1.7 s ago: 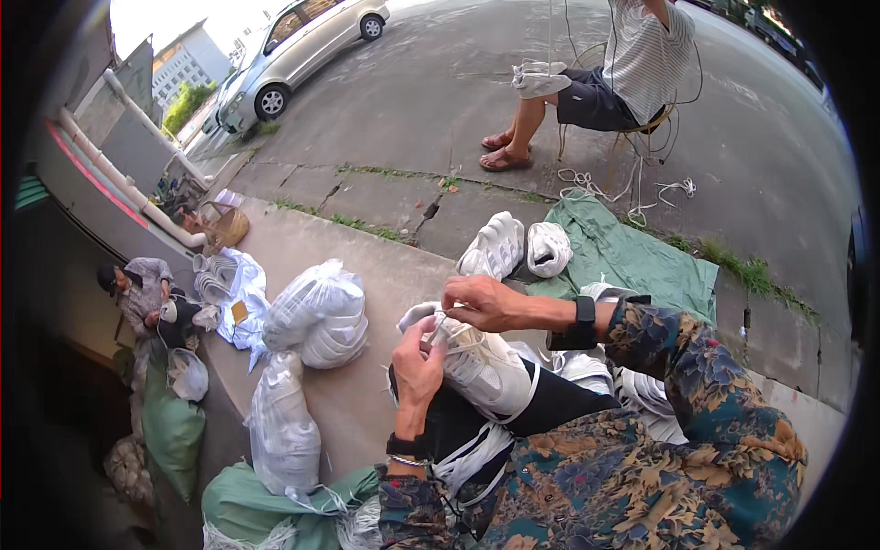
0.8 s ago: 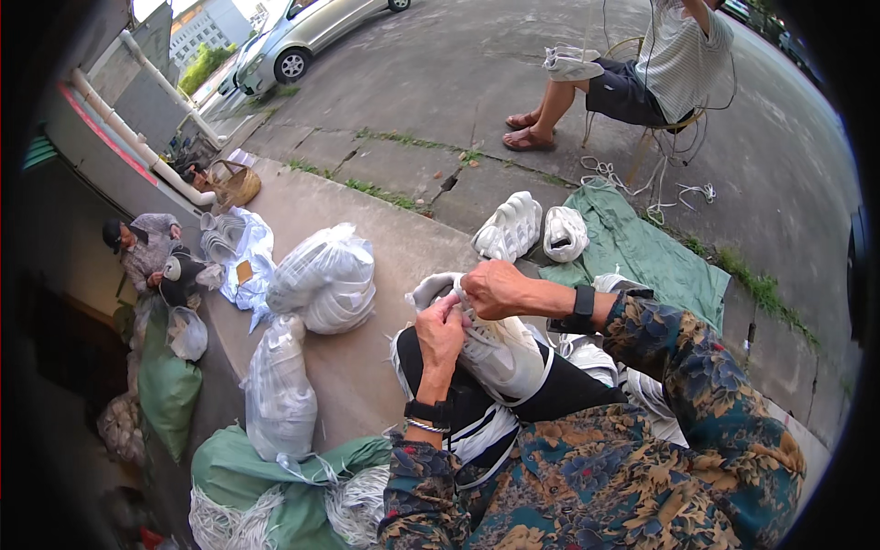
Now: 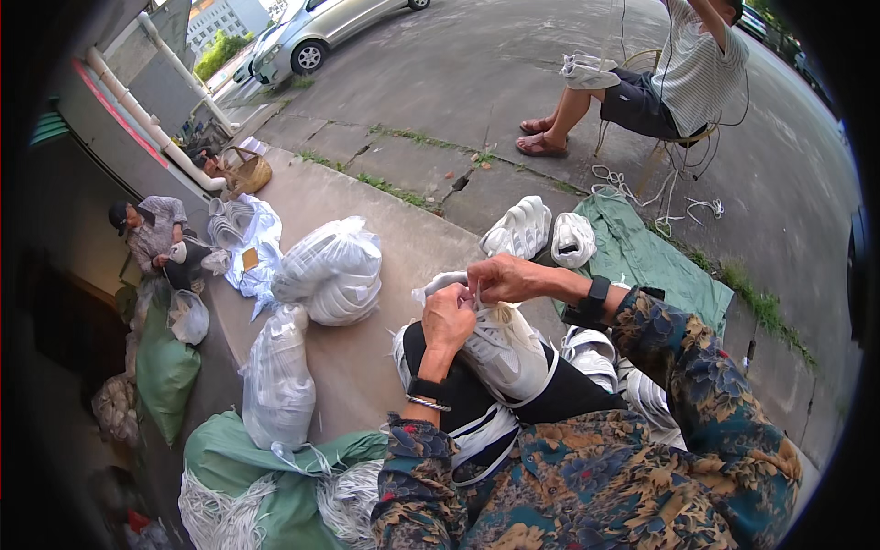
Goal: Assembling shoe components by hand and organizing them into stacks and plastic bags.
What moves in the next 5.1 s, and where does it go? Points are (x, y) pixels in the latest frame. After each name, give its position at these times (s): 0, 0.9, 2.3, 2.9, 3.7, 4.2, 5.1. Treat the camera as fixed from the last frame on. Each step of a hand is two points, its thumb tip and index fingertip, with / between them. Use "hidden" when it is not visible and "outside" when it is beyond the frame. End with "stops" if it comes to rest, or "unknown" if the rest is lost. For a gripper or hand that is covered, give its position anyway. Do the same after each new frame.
white sneaker upper: (500, 344) (511, 322) (521, 287) (464, 291) (519, 318) stops
white flat shoelace: (487, 322) (477, 309) (516, 264) (458, 271) (510, 307) (498, 335) (495, 331)
left hand: (466, 297)/(466, 294) (440, 355)/(442, 350) (442, 293)/(419, 271) (411, 299)/(408, 276) (495, 283)/(456, 279) (489, 329)/(484, 329) (498, 345)/(486, 335)
right hand: (490, 295)/(478, 290) (482, 267)/(469, 262) (549, 249)/(541, 238) (484, 258)/(476, 261) (495, 260)/(489, 235) (503, 259)/(501, 237) (489, 277)/(485, 251)

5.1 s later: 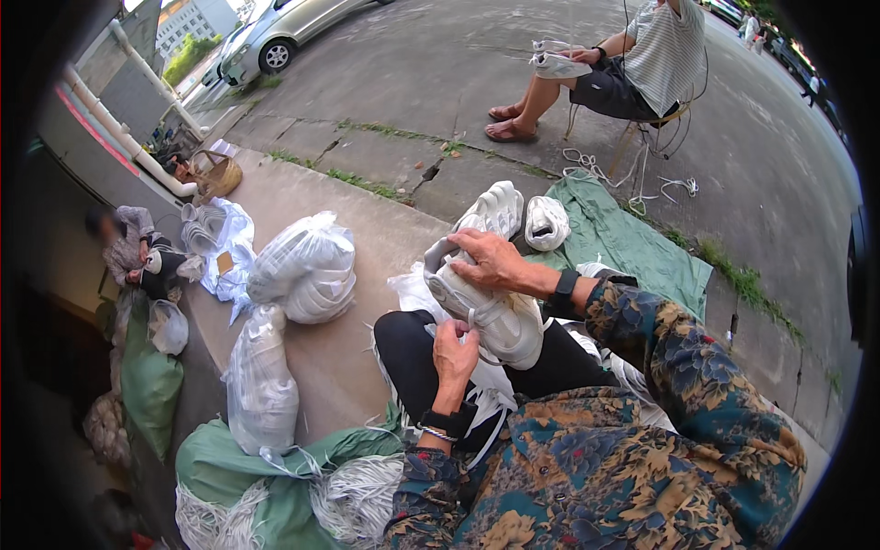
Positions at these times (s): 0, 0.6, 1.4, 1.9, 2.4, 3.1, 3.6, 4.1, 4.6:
white sneaker upper: (488, 308) (475, 321) (480, 312) (469, 309) (472, 299) (484, 293) (478, 305) (483, 299) (478, 308)
white flat shoelace: (470, 319) (471, 361) (443, 337) (473, 308) (493, 358) (450, 311) (462, 321) (452, 349) (474, 305)
left hand: (474, 333)/(462, 323) (491, 421)/(495, 413) (474, 380)/(474, 382) (481, 334)/(450, 300) (484, 324)/(473, 307) (295, 421)/(309, 417) (456, 336)/(444, 318) (432, 395)/(435, 403) (335, 399)/(340, 402)
right hand: (459, 265)/(454, 239) (444, 281)/(436, 254) (451, 285)/(450, 251) (494, 308)/(497, 302) (533, 403)/(535, 409) (565, 327)/(553, 338) (526, 332)/(521, 342) (483, 362)/(462, 341) (650, 156)/(643, 157)

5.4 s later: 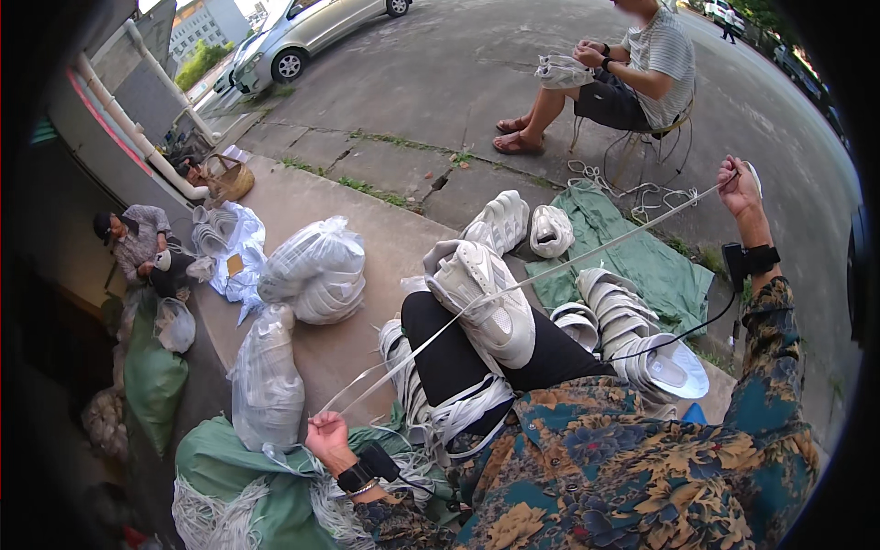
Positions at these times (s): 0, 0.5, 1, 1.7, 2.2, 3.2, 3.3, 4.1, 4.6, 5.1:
white flat shoelace: (484, 298) (483, 300) (486, 303) (482, 306) (479, 308) (460, 320) (457, 315) (450, 340) stops
left hand: (307, 418)/(308, 420) (328, 517)/(330, 517) (394, 357)/(400, 356) (450, 323)/(450, 325) (449, 315)/(446, 319) (441, 323)/(440, 326) (441, 321)/(438, 320) (441, 324)/(431, 291) (441, 322)/(436, 292) (445, 328)/(444, 311)
right hand: (731, 157)/(723, 156) (745, 200)/(743, 202) (748, 263)/(745, 261) (686, 268)/(687, 271) (517, 281)/(515, 280) (475, 292)/(470, 283) (468, 292)/(464, 283) (434, 308)/(430, 293) (440, 308)/(431, 294) (440, 311)/(439, 305)

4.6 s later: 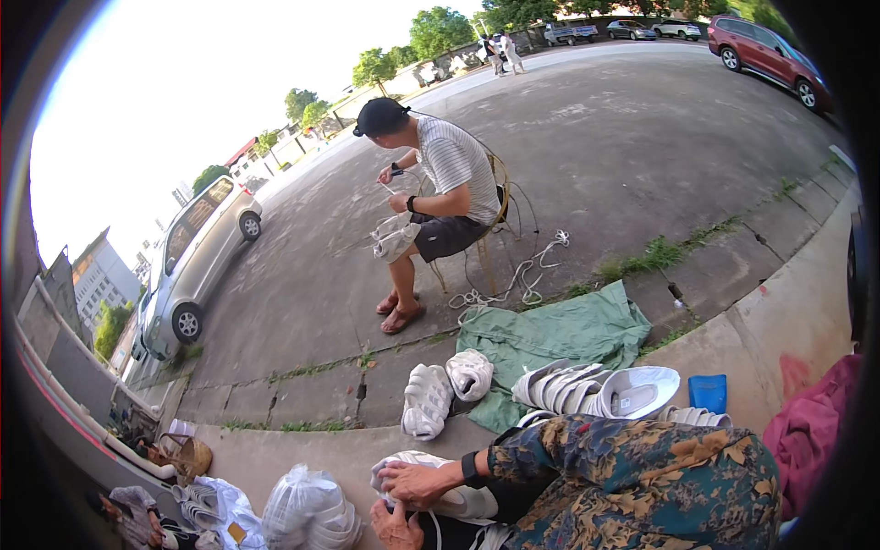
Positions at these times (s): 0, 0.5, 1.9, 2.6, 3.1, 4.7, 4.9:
white flat shoelace: (435, 521) (434, 516) (417, 512) (426, 498) (429, 500) (418, 476) (420, 491)
left hand: (415, 514)/(396, 497) (420, 517)/(411, 506) (463, 487)/(464, 491) (418, 483)/(417, 481) (420, 479)/(420, 477) outside outside
right hand: (409, 504)/(396, 498) (413, 505)/(408, 501) (418, 482)/(413, 477) (427, 476)/(419, 475) (424, 474)/(420, 474) (410, 353)/(406, 363) (417, 365)/(413, 374)

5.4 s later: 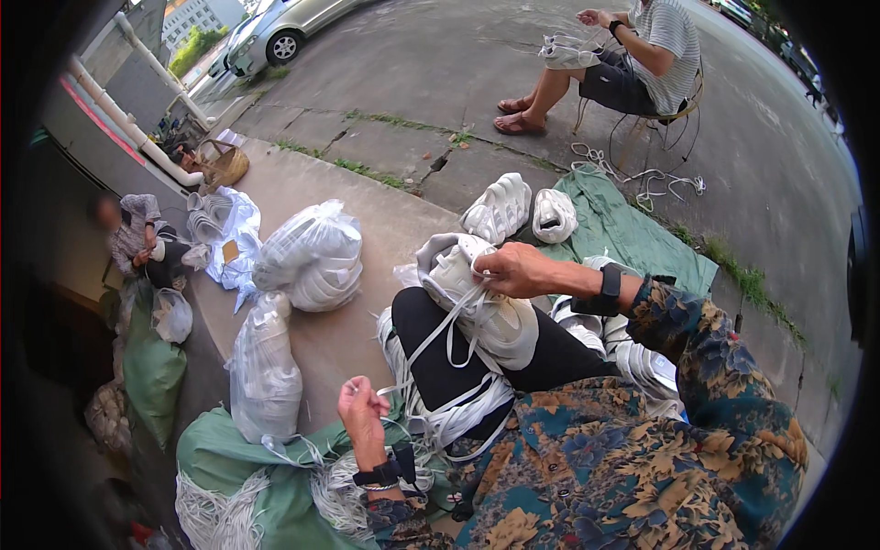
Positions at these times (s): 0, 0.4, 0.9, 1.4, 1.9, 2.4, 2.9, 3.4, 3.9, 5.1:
white flat shoelace: (461, 305) (471, 303) (473, 283) (477, 284) (478, 283) (483, 283) (473, 292) (479, 291) (477, 285) (472, 284)
left hand: (362, 382)/(366, 385) (474, 367)/(462, 365) (448, 324)/(439, 336) (453, 309)/(443, 317) (463, 324)/(468, 341) (452, 307)/(452, 302) (458, 306)/(452, 304) (453, 310)/(450, 308) (460, 299)/(453, 300) (440, 316)/(438, 313)
right hand: (484, 283)/(482, 275) (485, 279)/(488, 268) (519, 216)/(517, 209) (543, 202)/(541, 197) (536, 206)/(534, 200) (557, 173)/(556, 169) (503, 293)/(500, 282) (529, 246)/(515, 233) (508, 298)/(508, 290) (501, 265)/(502, 263)

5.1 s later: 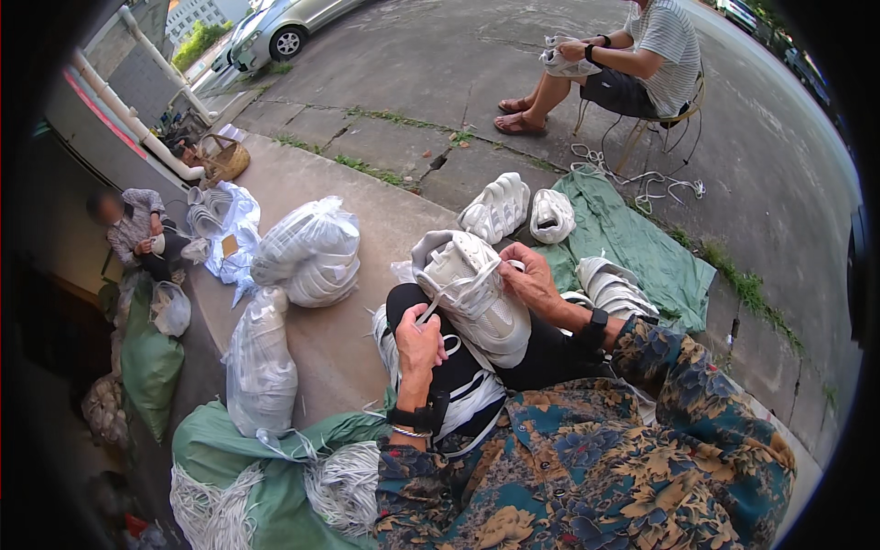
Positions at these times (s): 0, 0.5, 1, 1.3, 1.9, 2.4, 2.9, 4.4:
left hand: (436, 312)/(435, 309) (362, 340)/(367, 350) (447, 314)/(443, 286) (441, 327)/(435, 298) (288, 464)/(290, 460) (392, 337)/(388, 329) (452, 316)/(450, 315) (433, 313)/(435, 293)
right hand: (498, 264)/(499, 262) (491, 268)/(491, 268) (491, 280)/(484, 269) (519, 242)/(512, 237) (708, 170)/(702, 162) (734, 211)/(733, 207) (721, 259)/(721, 261) (486, 273)/(484, 273)

